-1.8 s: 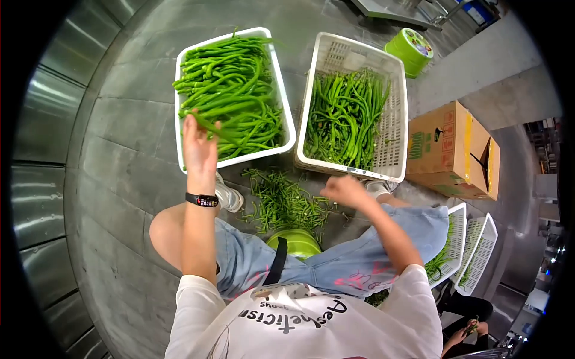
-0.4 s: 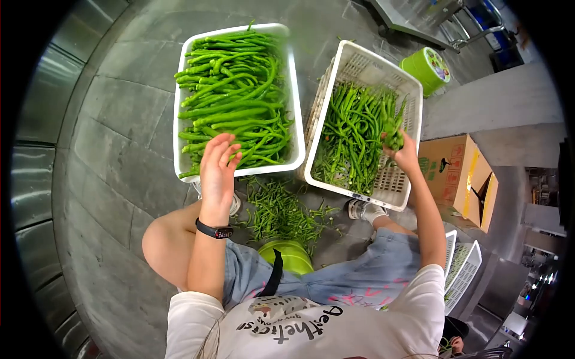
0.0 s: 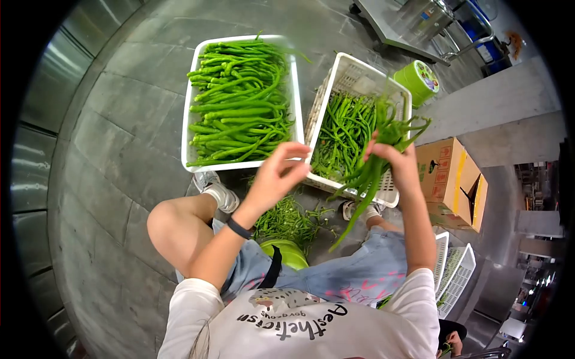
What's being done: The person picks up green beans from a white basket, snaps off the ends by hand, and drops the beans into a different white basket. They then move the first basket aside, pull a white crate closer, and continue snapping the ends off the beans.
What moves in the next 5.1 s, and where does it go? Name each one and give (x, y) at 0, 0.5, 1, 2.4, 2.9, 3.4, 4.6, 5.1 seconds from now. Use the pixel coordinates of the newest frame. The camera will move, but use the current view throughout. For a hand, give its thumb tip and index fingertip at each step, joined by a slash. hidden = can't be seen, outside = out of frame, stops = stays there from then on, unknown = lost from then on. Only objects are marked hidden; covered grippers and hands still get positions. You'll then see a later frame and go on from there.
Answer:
bunch of long green pods: (382, 154) (301, 199) (297, 211) (282, 206) (287, 209) (284, 206) (291, 209) (295, 219)
left hand: (308, 169)/(307, 149) (302, 223)/(305, 190) (292, 229)/(298, 204) (297, 211)/(303, 199) (298, 224)/(308, 201) (298, 217)/(307, 196) (300, 222)/(306, 202) (295, 235)/(304, 216)
right hand: (377, 146)/(376, 136) (316, 207)/(311, 190) (352, 200)/(347, 197) (301, 226)/(307, 225) (339, 184)/(331, 190) (318, 213)/(322, 208) (320, 207)/(320, 200) (316, 203)/(312, 212)

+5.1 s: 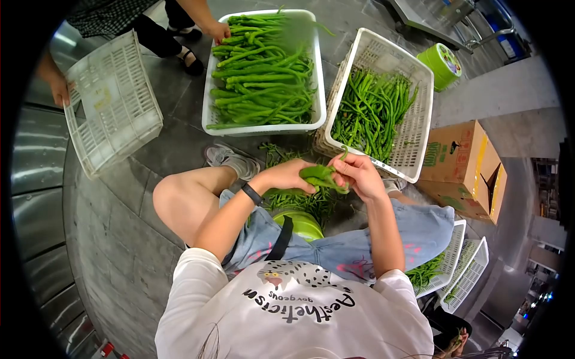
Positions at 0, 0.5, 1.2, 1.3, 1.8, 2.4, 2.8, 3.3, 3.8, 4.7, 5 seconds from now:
bunch of long green pods: (314, 177) (297, 159) (313, 174) (316, 180) (298, 162) (310, 169) (310, 166) (302, 162) (275, 145) (282, 160) (268, 147)
left hand: (313, 194)/(323, 177) (311, 169)/(314, 149) (312, 194)/(324, 177) (313, 197)/(327, 181) (313, 172)/(320, 153) (317, 185)/(323, 165) (317, 185)/(320, 162) (312, 175)/(319, 156) (280, 128)/(284, 118) (285, 141)/(301, 124) (263, 139)/(282, 111)
right hand: (336, 159)/(332, 168) (331, 172)/(338, 160) (333, 170)/(335, 165) (336, 176)/(337, 170) (344, 192)/(345, 171) (329, 165)/(326, 165) (328, 169)/(328, 167) (331, 175)/(329, 178) (317, 194)/(330, 191) (299, 152)/(291, 158) (303, 176)/(296, 176)

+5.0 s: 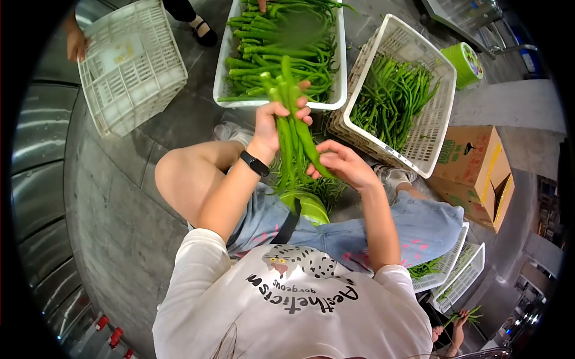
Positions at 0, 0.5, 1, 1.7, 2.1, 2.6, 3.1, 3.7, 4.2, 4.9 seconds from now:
bunch of long green pods: (289, 121) (268, 103) (266, 108) (268, 95) (281, 24) (304, 17) hidden hidden hidden hidden
left hand: (285, 112)/(307, 84) (250, 81)/(263, 56) (243, 90)/(249, 83) (231, 72)/(244, 71) (246, 12)/(254, 25) (330, 133)/(331, 130) (301, 147)/(311, 128) (302, 149)/(314, 134) (298, 142)/(310, 128) (359, 127)/(393, 117)
right hand: (323, 156)/(315, 155) (343, 148)/(332, 139) (338, 164)/(328, 174) (358, 167)/(349, 168) (376, 174)/(370, 174) (408, 121)/(403, 123) (363, 110)/(371, 114) (340, 105)/(343, 106) (351, 101)/(354, 109) (386, 118)/(378, 119)

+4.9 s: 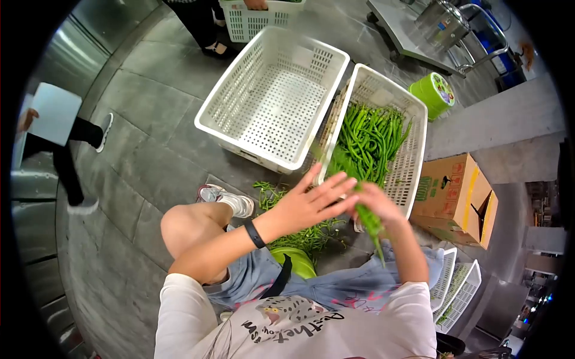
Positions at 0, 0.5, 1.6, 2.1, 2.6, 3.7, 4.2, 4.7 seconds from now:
pair of long green pods: (358, 197) (339, 229) (314, 224) (322, 218) (323, 221) (262, 187) (270, 182) (276, 183)
left hand: (327, 205)/(355, 196) (344, 240)/(349, 221) (328, 215)/(336, 222) (328, 224)/(332, 221) (335, 227)/(333, 212) (222, 142)/(241, 143) (248, 148)/(254, 143) (254, 144)/(259, 138)
right hand: (352, 190)/(346, 190) (365, 221)/(362, 214) (353, 212)/(347, 219) (355, 200)/(353, 193) (342, 207)/(338, 207) (316, 219)/(307, 215) (311, 209)/(302, 207) (340, 207)/(341, 205)

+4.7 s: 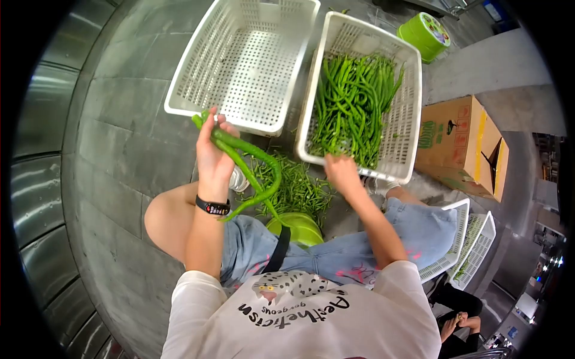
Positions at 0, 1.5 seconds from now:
white slotted crate of green pods: (362, 100) (349, 103)
pair of long green pods: (243, 154) (294, 160)
left hand: (209, 118)/(214, 109) (310, 184)/(340, 166)
right hand: (331, 166)/(332, 163) (348, 161)/(347, 139)

